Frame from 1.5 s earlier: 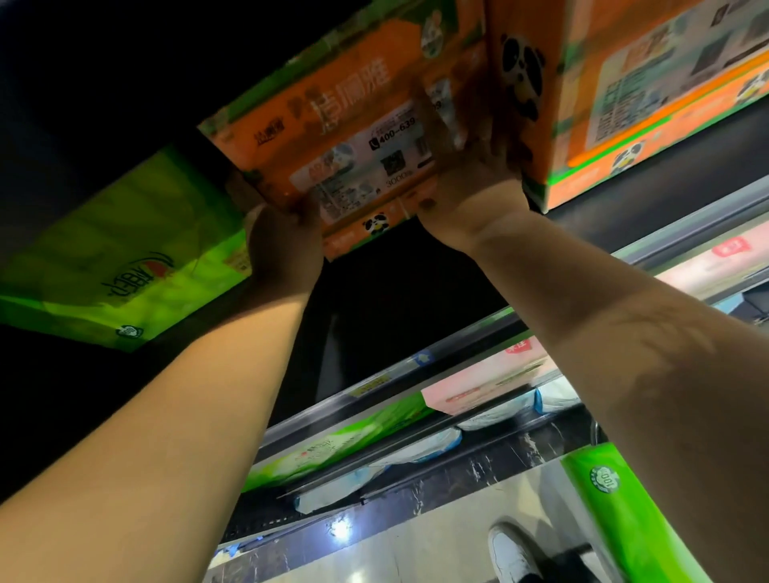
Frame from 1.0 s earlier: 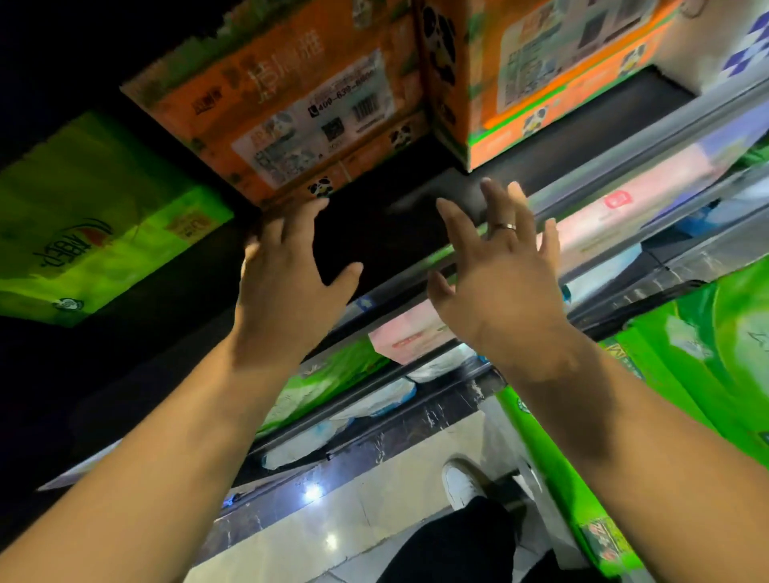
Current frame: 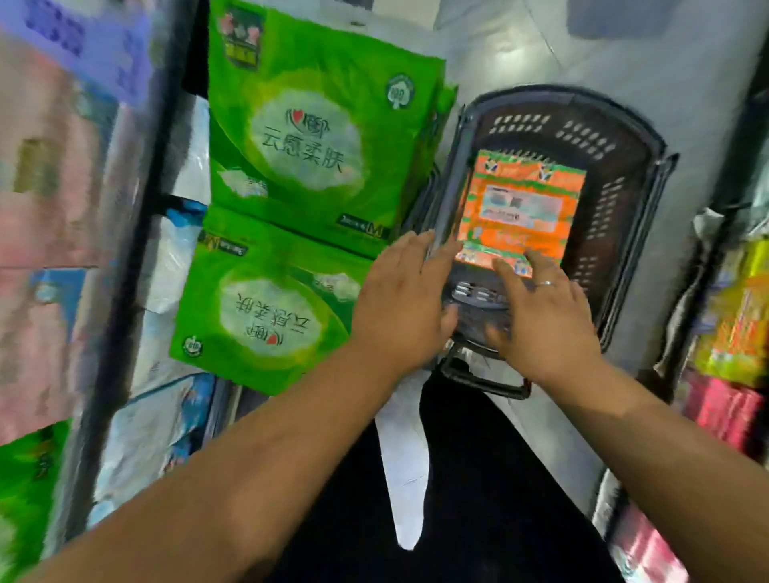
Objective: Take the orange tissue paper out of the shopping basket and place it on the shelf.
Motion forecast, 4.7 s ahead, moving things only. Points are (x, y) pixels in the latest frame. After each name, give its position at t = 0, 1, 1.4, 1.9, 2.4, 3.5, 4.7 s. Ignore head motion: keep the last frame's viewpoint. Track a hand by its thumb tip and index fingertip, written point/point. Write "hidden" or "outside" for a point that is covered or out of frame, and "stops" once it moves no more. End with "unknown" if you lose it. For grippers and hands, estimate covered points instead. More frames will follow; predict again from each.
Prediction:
orange panda tissue pack: (520, 213) (522, 213) (555, 225) (607, 177) hidden hidden outside
left hand: (456, 307)/(453, 243) (485, 262)/(474, 226) (510, 236)/(487, 177) (475, 225)/(475, 105) unknown
right hand: (492, 320)/(506, 254) (520, 270)/(551, 236) (578, 229)/(638, 200) (639, 260)/(740, 128) unknown

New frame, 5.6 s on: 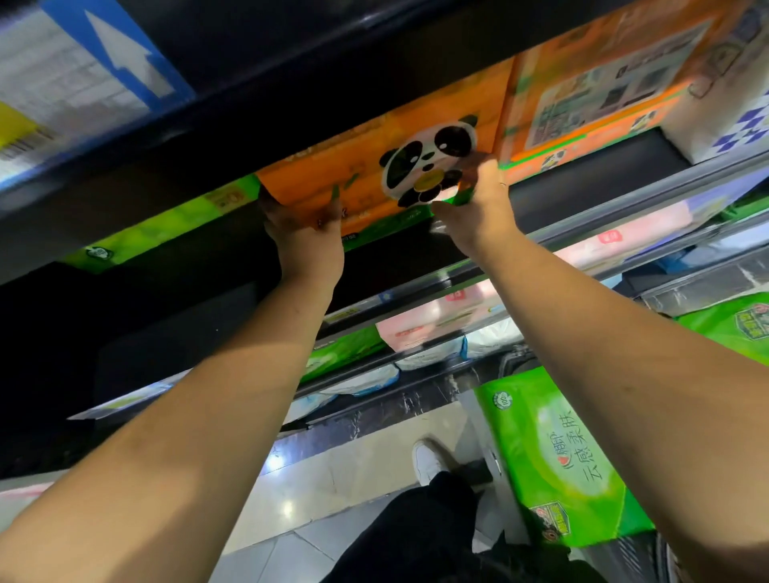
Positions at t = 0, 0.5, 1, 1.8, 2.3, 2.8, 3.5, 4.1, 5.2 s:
orange panda tissue pack: (390, 162) (372, 151) stops
orange panda tissue pack: (767, 570) (767, 570) (767, 570) (767, 570) outside (719, 535) outside outside outside
left hand: (338, 202)/(274, 191) (380, 294)/(327, 236) (713, 520)/(715, 424) outside (753, 582)/(702, 530) (723, 562)/(688, 549) outside/(733, 575) outside outside
right hand: (426, 200)/(453, 165) (516, 292)/(539, 237) outside outside outside (722, 541)/(722, 545) outside outside outside

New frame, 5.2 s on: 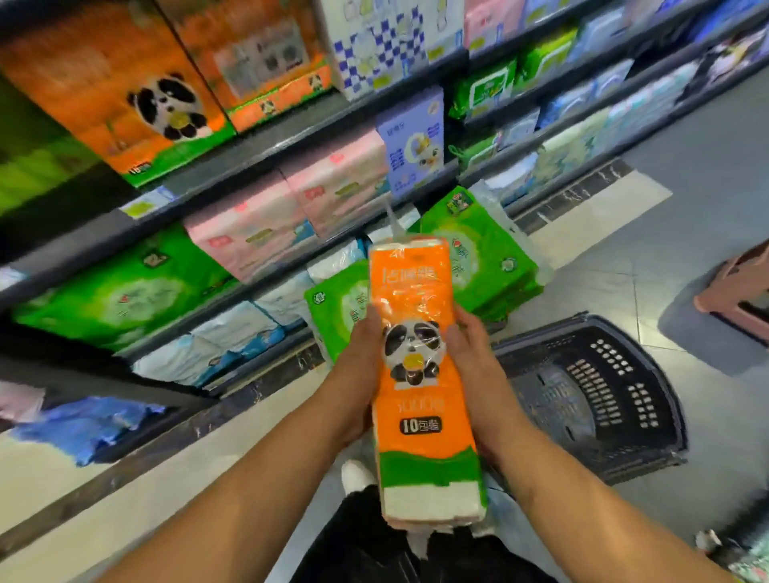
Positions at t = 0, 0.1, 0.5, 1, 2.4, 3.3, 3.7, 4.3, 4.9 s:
orange panda tissue pack: (421, 379) (388, 377) (278, 342) (259, 318) (248, 132) (248, 92) (245, 103) (258, 116) (242, 114)
left hand: (396, 309)/(399, 314) (382, 329)/(370, 314) (242, 304)/(213, 275) (114, 269)/(150, 269) (52, 70)/(87, 100) (68, 47)/(75, 67) (76, 18)/(93, 54) (102, 60)/(95, 60) (110, 61)/(104, 67)
right hand: (434, 313)/(431, 296) (410, 309)/(402, 285) (288, 321)/(262, 290) (242, 287)/(299, 251) outside/(213, 30) outside/(237, 14) outside outside/(231, 5) outside/(249, 14)

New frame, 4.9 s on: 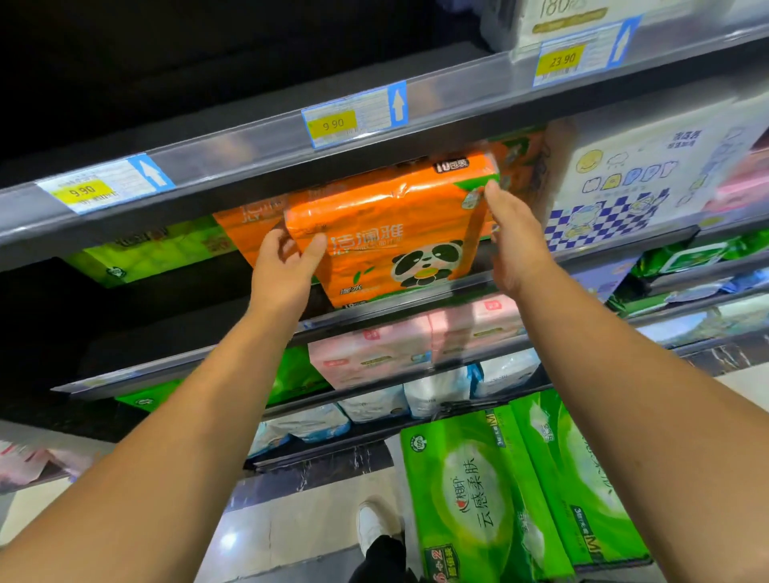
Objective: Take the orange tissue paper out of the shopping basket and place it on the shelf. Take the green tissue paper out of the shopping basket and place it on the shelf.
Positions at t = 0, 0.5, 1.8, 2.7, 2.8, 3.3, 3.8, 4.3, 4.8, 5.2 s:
orange panda tissue pack: (394, 228) (340, 267) stops
green 6+2 tissue pack: (478, 495) (478, 495) (482, 491) (459, 498) (434, 520) outside outside outside hidden hidden
left hand: (319, 233)/(306, 228) (411, 370)/(385, 325) (471, 452)/(468, 411) (398, 396)/(412, 427) (382, 404)/(398, 437) (255, 577)/(293, 511) outside outside outside unknown
right hand: (483, 181)/(480, 191) (486, 357)/(513, 311) (499, 521)/(565, 573) outside/(519, 558) (535, 578)/(497, 563) outside outside/(372, 560) (112, 545)/(145, 465) outside unknown

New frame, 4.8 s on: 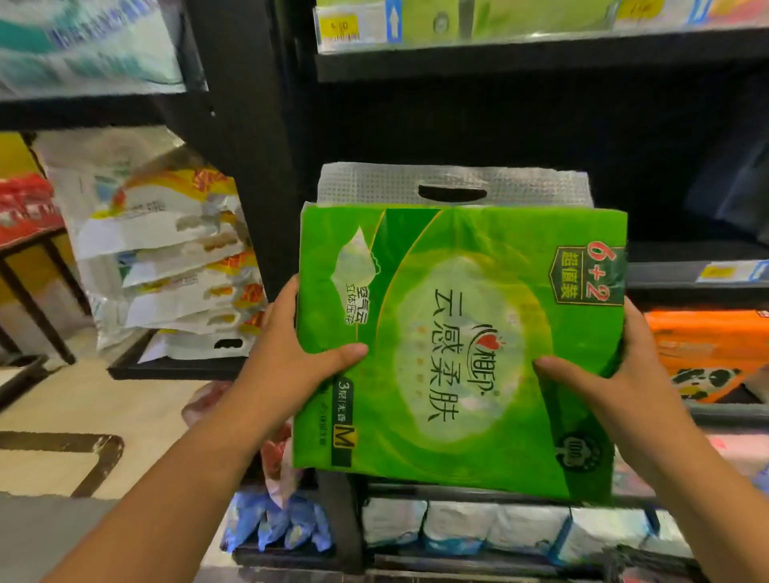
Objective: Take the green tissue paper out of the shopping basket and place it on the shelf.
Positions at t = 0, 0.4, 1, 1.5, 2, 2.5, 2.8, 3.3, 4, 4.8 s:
green 6+2 tissue pack: (457, 349) (474, 258) (465, 170) (458, 191) (431, 227) (434, 221) (443, 210) (421, 191) (409, 186) (398, 186)
left hand: (373, 350)/(318, 266) (350, 230)/(269, 154) (367, 143)/(256, 41) (389, 185)/(308, 121) (400, 212)/(328, 142) (409, 242)/(365, 160) (404, 232)/(361, 155) (397, 222)/(366, 151) (383, 215)/(380, 176) (421, 208)/(413, 165)
right hand: (536, 357)/(593, 288) (576, 228)/(673, 140) (613, 100)/outside (567, 172)/(642, 107) (495, 218)/(558, 145) (483, 248)/(529, 167) (470, 234)/(508, 201) (464, 233)/(477, 161) (447, 217)/(460, 155) (471, 215)/(478, 176)

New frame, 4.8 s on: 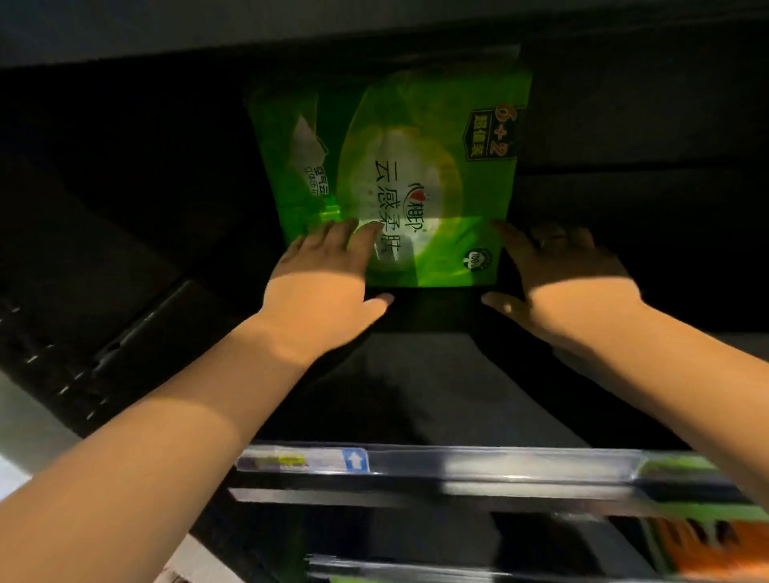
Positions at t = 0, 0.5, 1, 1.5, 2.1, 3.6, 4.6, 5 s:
left hand: (390, 288)/(375, 208) outside/(600, 448) outside outside outside outside unknown
right hand: (482, 294)/(495, 220) (731, 548)/(735, 456) outside outside outside outside unknown

